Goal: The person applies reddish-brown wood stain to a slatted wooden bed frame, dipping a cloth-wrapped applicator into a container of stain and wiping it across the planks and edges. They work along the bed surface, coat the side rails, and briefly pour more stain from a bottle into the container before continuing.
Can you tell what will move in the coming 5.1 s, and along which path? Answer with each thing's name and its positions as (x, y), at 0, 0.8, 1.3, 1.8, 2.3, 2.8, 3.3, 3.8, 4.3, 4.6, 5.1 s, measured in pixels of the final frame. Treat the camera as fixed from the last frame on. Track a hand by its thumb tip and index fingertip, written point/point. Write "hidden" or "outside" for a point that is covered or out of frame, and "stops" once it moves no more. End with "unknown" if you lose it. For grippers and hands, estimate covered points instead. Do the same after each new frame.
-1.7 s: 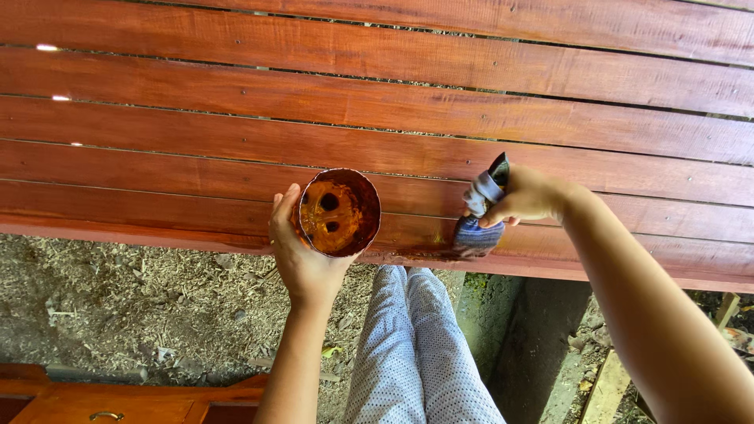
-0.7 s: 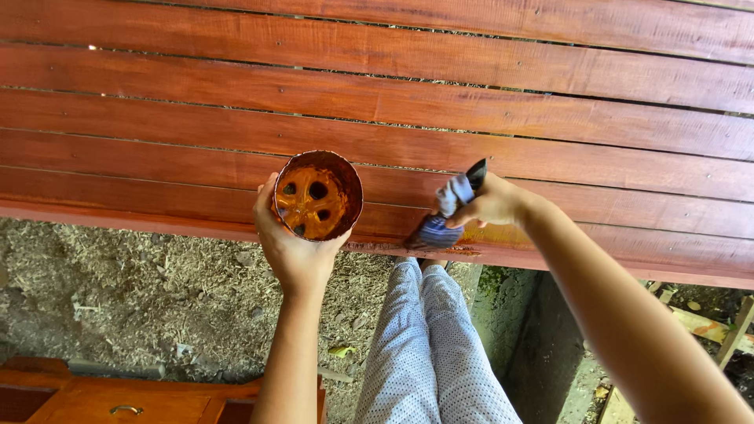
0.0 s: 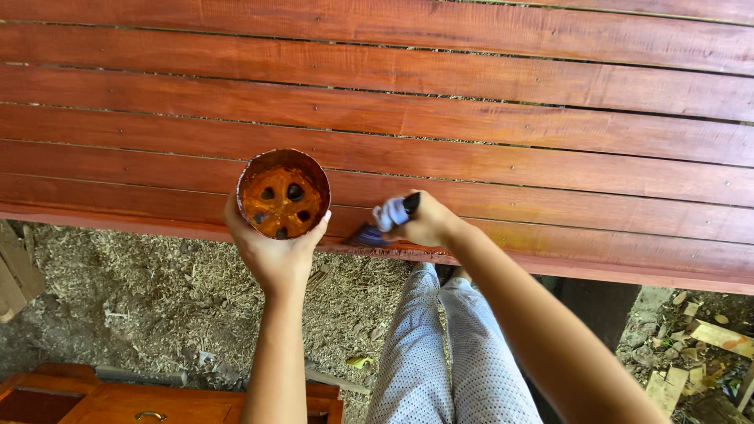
cut plastic stain cup: (283, 196) (496, 218) (598, 242) (642, 252) (523, 223) (481, 223) (420, 220) (466, 216) (545, 217) (563, 208) (591, 174)
cloth-wrapped paintbrush: (383, 223) (618, 243) outside (648, 260) (634, 239) (617, 224) (469, 211) (590, 224) (643, 244) (734, 248) (606, 250)
left hand: (324, 213)/(243, 190) (505, 248)/(469, 185) (596, 271)/(579, 203) (634, 271)/(642, 220) (525, 247)/(508, 190) (494, 247)/(448, 207) (454, 235)/(385, 215) (493, 234)/(432, 205) (557, 244)/(518, 190) (566, 241)/(543, 174) (606, 207)/(576, 135)
right hand: (379, 241)/(383, 228) (621, 267)/(605, 248) outside (626, 272)/(641, 248) (628, 260)/(628, 239) (610, 241)/(601, 221) (456, 228)/(446, 198) (589, 246)/(573, 224) (641, 266)/(626, 243) (735, 269)/(714, 246) (609, 259)/(601, 254)

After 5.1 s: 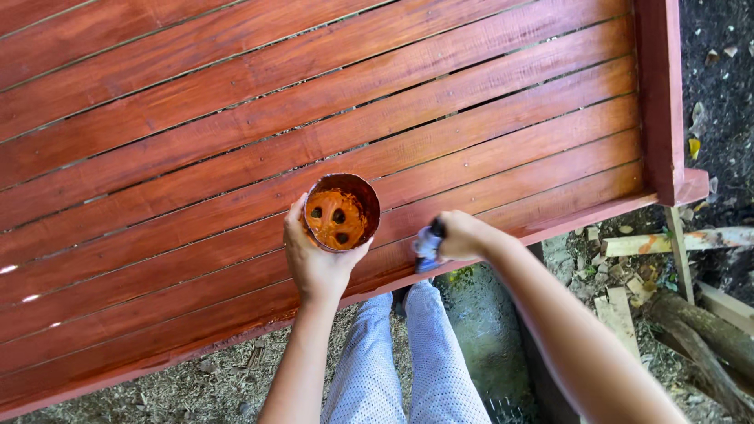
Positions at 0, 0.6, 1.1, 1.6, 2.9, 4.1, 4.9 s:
cut plastic stain cup: (341, 213) (344, 205) (440, 209) (505, 203) (495, 181) (543, 188) (567, 185)
cloth-wrapped paintbrush: (429, 246) (391, 263) (557, 204) (536, 221) (626, 198) (615, 208) (629, 183)
left hand: (373, 230)/(305, 192) (374, 225)/(308, 184) (460, 233)/(410, 173) (520, 234)/(484, 166) (509, 211)/(473, 156) (545, 225)/(517, 157) (562, 221)/(548, 142)
right hand: (432, 254)/(428, 251) (400, 267)/(399, 264) (552, 202)/(552, 209) (547, 221)/(547, 218) (613, 201)/(616, 202) (617, 209)/(623, 199) (617, 185)/(623, 192)

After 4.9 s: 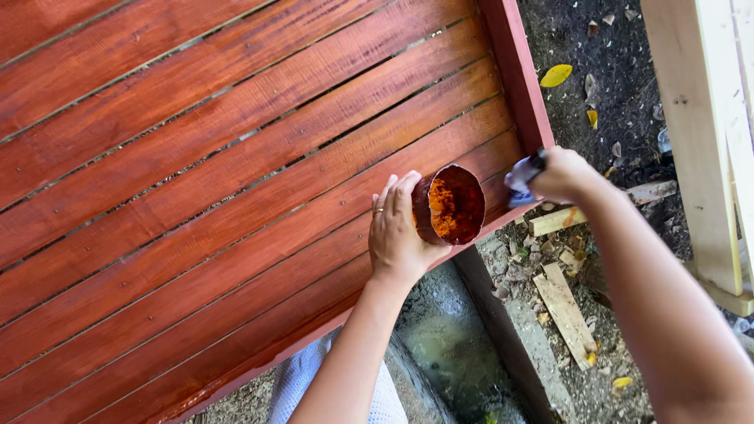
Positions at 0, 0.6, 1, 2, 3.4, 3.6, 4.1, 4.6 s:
cut plastic stain cup: (449, 206) (407, 200) (404, 200) (172, 296) outside outside outside outside
cloth-wrapped paintbrush: (524, 178) (502, 205) (533, 192) (280, 335) (351, 277) (305, 292) (174, 344) (137, 349)
left hand: (454, 241)/(418, 166) (418, 232)/(369, 171) (415, 233)/(365, 174) (220, 312)/(122, 287) (178, 411)/outside outside outside outside
right hand: (514, 182)/(522, 187) (509, 202)/(507, 193) (522, 188)/(534, 177) (261, 333)/(281, 324) (358, 290)/(340, 281) (314, 304)/(297, 293) (175, 358)/(165, 344) (134, 361)/(123, 344)

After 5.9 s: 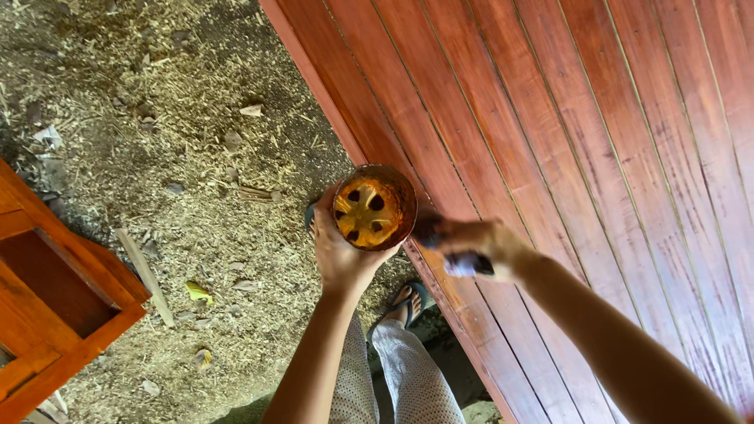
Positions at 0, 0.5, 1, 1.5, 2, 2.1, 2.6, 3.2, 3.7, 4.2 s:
cut plastic stain cup: (373, 208) (372, 246) (329, 175) (281, 106) (292, 71) (285, 56) (302, 22) (264, 68) outside outside
cloth-wrapped paintbrush: (454, 250) (511, 353) (399, 148) outside (434, 77) (432, 34) (329, 67) outside outside (354, 56)
left hand: (406, 232)/(336, 188) (405, 268)/(341, 234) (366, 196)/(289, 160) (324, 128)/(233, 90) (336, 93)/(235, 44) (334, 78)/(235, 33) (329, 41)/outside (300, 96)/(212, 51) (250, 18)/outside (253, 6)/outside
right hand: (449, 262)/(439, 255) (529, 354)/(501, 360) (406, 155)/(387, 142) outside (432, 102)/(416, 81) (415, 61)/(407, 38) (335, 77)/(307, 55) outside outside (350, 67)/(337, 60)

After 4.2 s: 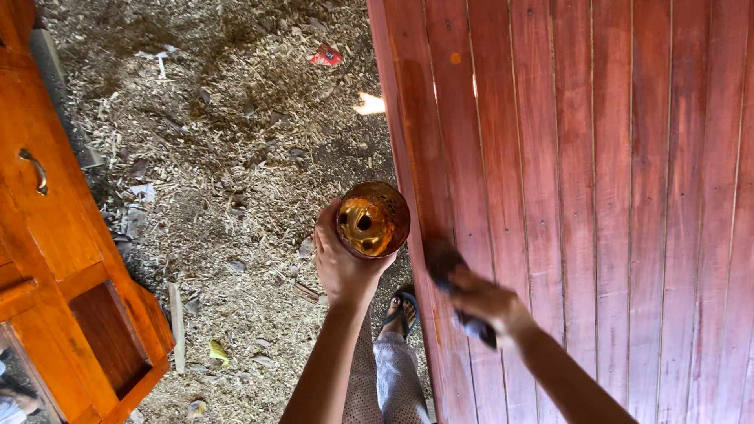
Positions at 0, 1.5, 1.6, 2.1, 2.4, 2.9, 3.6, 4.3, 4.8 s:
cut plastic stain cup: (371, 220) (379, 253) (379, 252) (372, 202) (356, 142) (347, 37) (335, 39) outside outside
cloth-wrapped paintbrush: (459, 294) (477, 382) (467, 356) (442, 212) (430, 113) outside (419, 43) outside outside
left hand: (399, 241)/(336, 204) (411, 270)/(345, 242) (411, 269)/(345, 241) (403, 221)/(333, 187) (385, 167)/(317, 121) (375, 71)/(303, 7) (367, 68)/(297, 19) (355, 25)/outside outside
right hand: (452, 297)/(445, 293) (481, 389)/(465, 386) (467, 366)/(452, 357) (443, 223)/(430, 206) (424, 121)/(426, 102) outside (413, 54)/(393, 27) (419, 12)/outside outside

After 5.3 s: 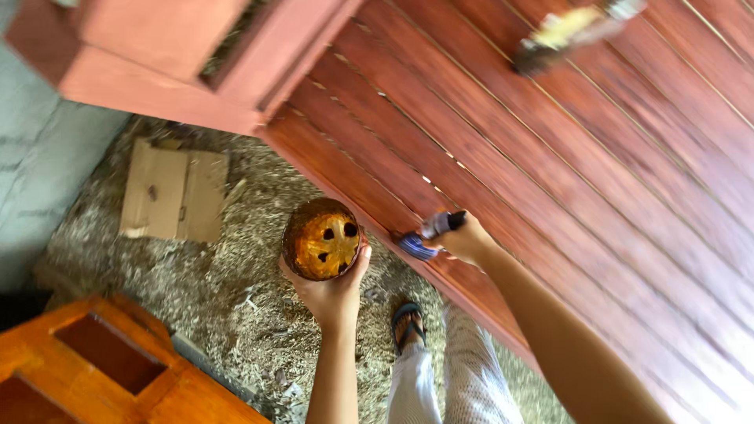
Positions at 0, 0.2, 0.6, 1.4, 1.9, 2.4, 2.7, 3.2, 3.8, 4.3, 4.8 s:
cut plastic stain cup: (322, 239) (371, 262) (460, 297) outside outside outside outside outside outside outside outside
cloth-wrapped paintbrush: (430, 236) (487, 283) (560, 357) outside outside outside outside outside outside outside outside
left hand: (364, 249)/(298, 240) (409, 277)/(347, 252) (494, 327)/(438, 280) outside outside outside outside outside outside outside outside
right hand: (421, 243)/(424, 230) (481, 293)/(479, 279) (557, 371)/(552, 353) outside outside outside outside outside outside outside outside

